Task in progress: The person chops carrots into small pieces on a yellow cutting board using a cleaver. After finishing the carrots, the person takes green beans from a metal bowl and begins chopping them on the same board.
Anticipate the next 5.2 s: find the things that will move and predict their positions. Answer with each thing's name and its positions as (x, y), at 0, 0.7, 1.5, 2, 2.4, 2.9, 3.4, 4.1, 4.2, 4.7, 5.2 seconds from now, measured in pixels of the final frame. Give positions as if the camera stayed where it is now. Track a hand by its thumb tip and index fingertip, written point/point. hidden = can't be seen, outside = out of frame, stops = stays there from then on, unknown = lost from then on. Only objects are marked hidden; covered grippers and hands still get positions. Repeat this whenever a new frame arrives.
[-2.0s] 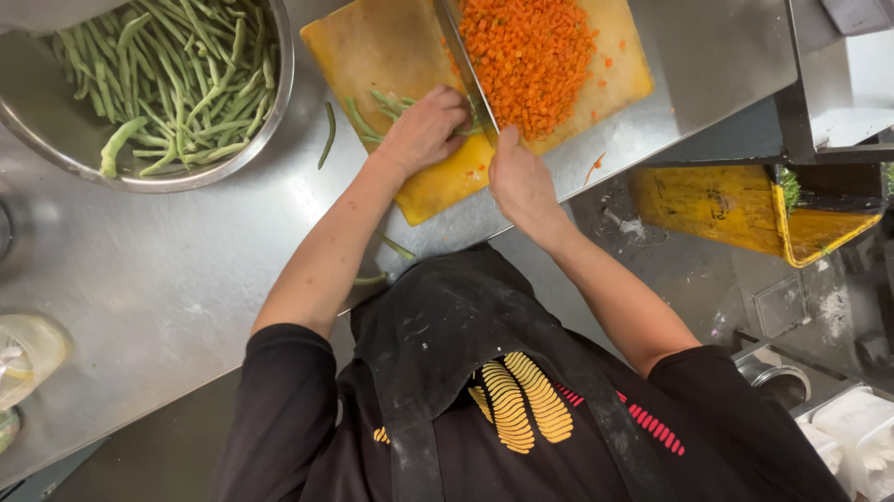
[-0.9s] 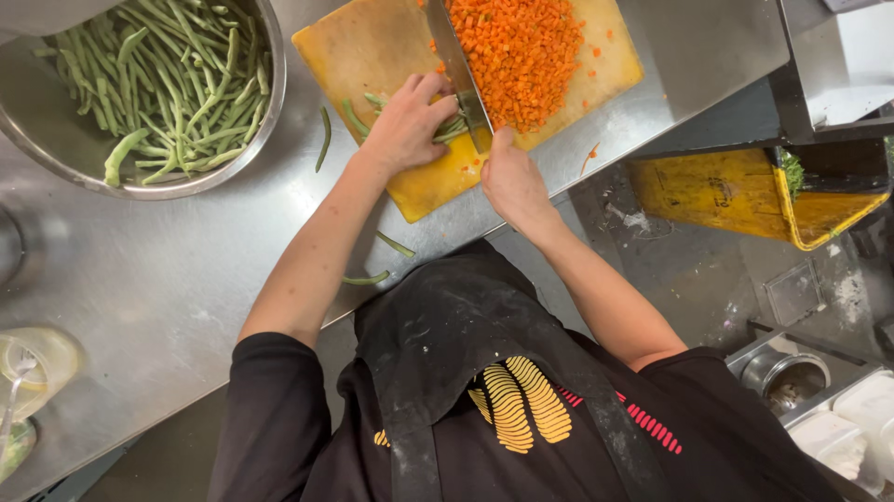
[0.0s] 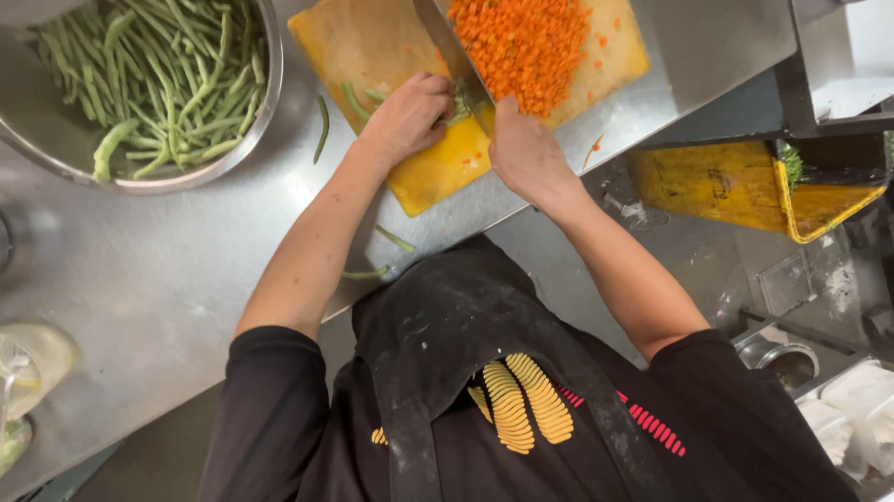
steel cleaver: (464, 67) (451, 69) (450, 66) (449, 71) (452, 75) (453, 70) (481, 60) (473, 61) (475, 60) (482, 65) (472, 67)
bunch of green beans: (413, 106) (410, 106) (410, 107) (414, 111) (417, 114) (419, 112) (438, 99) stops
left hand: (440, 127)/(444, 118) (441, 124)/(450, 113) (437, 130)/(436, 119) (442, 126)/(444, 117) (448, 122)/(448, 116) (457, 118)/(455, 110) (459, 109)/(461, 104) (468, 106)/(468, 103) (468, 107)/(467, 104) (468, 108)/(469, 100) (454, 127)/(459, 111)
right hand: (502, 140)/(511, 125) (478, 151)/(493, 132) (480, 148)/(494, 129) (479, 143)/(494, 123) (480, 149)/(494, 137) (489, 153)/(504, 138) (523, 137)/(534, 126) (501, 137)/(516, 124) (503, 134)/(517, 122) (514, 137)/(526, 128) (495, 151)/(509, 138)

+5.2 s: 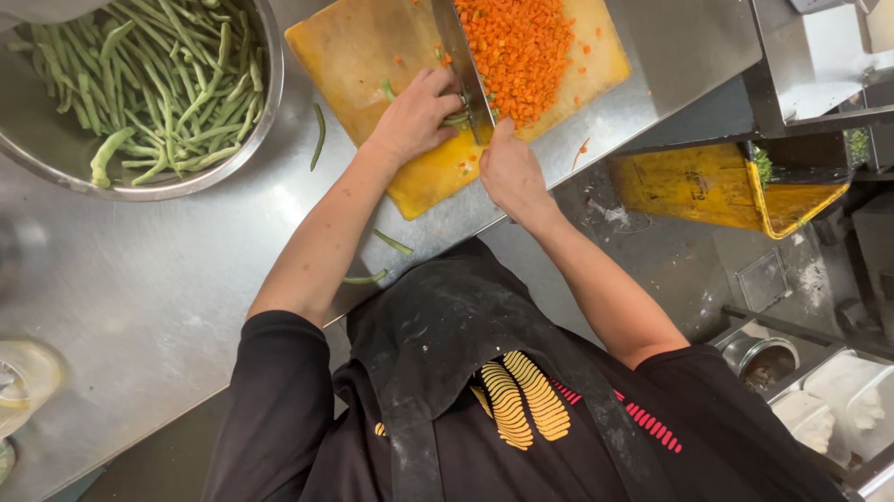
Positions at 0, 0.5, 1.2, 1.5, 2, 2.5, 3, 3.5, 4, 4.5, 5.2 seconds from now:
left hand: (450, 130)/(454, 115) (454, 116)/(455, 113) (452, 121)/(453, 116) (452, 125)/(453, 120) (440, 125)/(441, 124) (445, 118)/(445, 118) (449, 121)/(448, 119) (432, 134)/(436, 123) (438, 124)/(444, 116) stops

